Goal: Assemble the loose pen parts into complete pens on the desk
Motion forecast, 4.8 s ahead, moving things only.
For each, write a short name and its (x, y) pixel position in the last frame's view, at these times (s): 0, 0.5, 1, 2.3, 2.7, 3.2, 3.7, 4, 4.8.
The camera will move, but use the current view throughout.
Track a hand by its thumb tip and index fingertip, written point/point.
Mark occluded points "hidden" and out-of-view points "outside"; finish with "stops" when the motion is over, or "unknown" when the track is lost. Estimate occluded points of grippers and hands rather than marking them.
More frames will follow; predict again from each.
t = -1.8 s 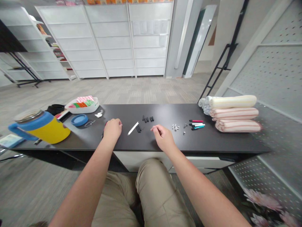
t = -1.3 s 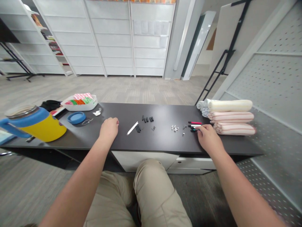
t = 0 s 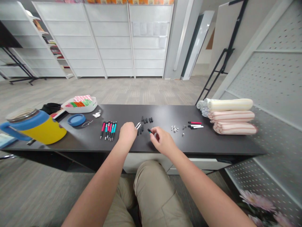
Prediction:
teal pen barrel: (153, 133) (152, 127) (153, 126) (150, 132) (150, 132) (149, 132) (147, 129) (148, 129) (153, 128)
white ink refill: (138, 125) (140, 117) (145, 123) (145, 122) (145, 123) (144, 122) (138, 119) (141, 120) (145, 122)
left hand: (134, 128)/(134, 130) (141, 121)/(140, 122) (149, 127)/(149, 127) (148, 127)/(149, 127) (148, 127)/(148, 127) (147, 126)/(148, 127) (144, 123)/(144, 123) (146, 124)/(146, 123) (148, 125)/(148, 126)
right hand: (152, 135)/(151, 134) (152, 129)/(152, 130) (154, 127)/(154, 126) (176, 131)/(178, 130) (176, 131)/(177, 132) (169, 137)/(170, 139) (151, 133)/(149, 132) (151, 134)/(153, 133) (156, 130)/(156, 129)

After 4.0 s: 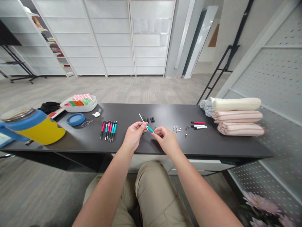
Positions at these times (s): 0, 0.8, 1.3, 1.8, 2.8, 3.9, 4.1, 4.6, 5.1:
white ink refill: (143, 121) (146, 123) (157, 128) (156, 127) (165, 127) (169, 127) (167, 128) (165, 128) (160, 129)
left hand: (147, 124)/(147, 124) (150, 126)/(149, 126) (158, 136)/(157, 136) (156, 133)/(157, 133) (151, 129)/(151, 128) (149, 131)/(151, 128) stops
right hand: (153, 134)/(154, 134) (158, 130)/(158, 129) (160, 129)/(159, 128) (158, 131)/(158, 129) (164, 128)/(166, 126) (166, 126)/(163, 127) (163, 127)/(160, 129) (162, 128)/(163, 126) (160, 129)/(159, 129)

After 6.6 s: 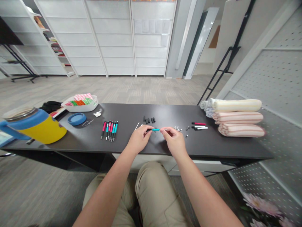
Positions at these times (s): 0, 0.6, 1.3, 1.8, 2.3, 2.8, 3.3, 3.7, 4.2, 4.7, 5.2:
teal pen barrel: (155, 129) (155, 131) (141, 119) (128, 118) (133, 122) (135, 122) (135, 121) (136, 122) (136, 122) (144, 127) (145, 130)
white ink refill: (161, 129) (161, 131) (141, 113) (124, 111) (131, 116) (134, 116) (135, 116) (135, 116) (136, 116) (150, 124) (151, 126)
left hand: (151, 132)/(154, 130) (152, 133)/(155, 130) (142, 123)/(142, 122) (132, 122)/(130, 120) (135, 126)/(135, 124) (137, 127)/(135, 125) (137, 127)/(136, 126) (137, 127)/(136, 126) (137, 128)/(136, 126) (141, 131)/(143, 129) (143, 132)/(144, 130)
right hand: (161, 130)/(160, 131) (161, 130)/(161, 131) (159, 130)/(160, 128) (155, 133)/(154, 132) (154, 136)/(153, 133) (147, 134)/(147, 127) (144, 137)/(143, 131) (157, 129)/(156, 128) (154, 131)/(154, 132) (159, 124)/(157, 123) (158, 124)/(158, 124)

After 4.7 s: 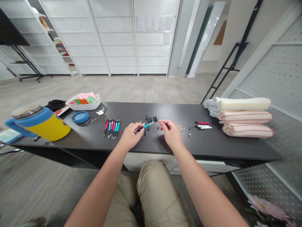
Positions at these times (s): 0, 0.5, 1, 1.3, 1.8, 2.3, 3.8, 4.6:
white ink refill: (152, 123) (153, 125) (154, 125) (153, 126) (150, 120) (146, 117) (149, 119) (153, 125)
black pen grip section: hidden hidden hidden hidden hidden (146, 130) (157, 122) (158, 124)
right hand: (161, 123)/(159, 122) (161, 123)/(161, 123) (160, 123)/(160, 123) (159, 124)/(159, 124) (157, 126)/(156, 123) (148, 135)/(144, 135) (158, 124)/(156, 120) (160, 123)/(160, 122)

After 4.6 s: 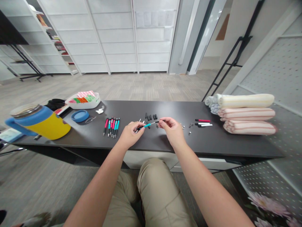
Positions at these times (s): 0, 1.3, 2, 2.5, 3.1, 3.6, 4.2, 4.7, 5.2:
black pen grip section: (158, 122) (153, 126) stops
right hand: (160, 121)/(160, 120) (153, 127)/(153, 127) (151, 129)/(150, 128) (151, 128)/(150, 130) (153, 126)/(152, 133) (151, 128)/(151, 130) stops

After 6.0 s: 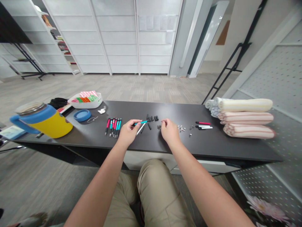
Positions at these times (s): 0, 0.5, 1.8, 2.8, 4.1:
right hand: (164, 122)/(161, 122) (160, 120)/(157, 117) (160, 121)/(160, 121) stops

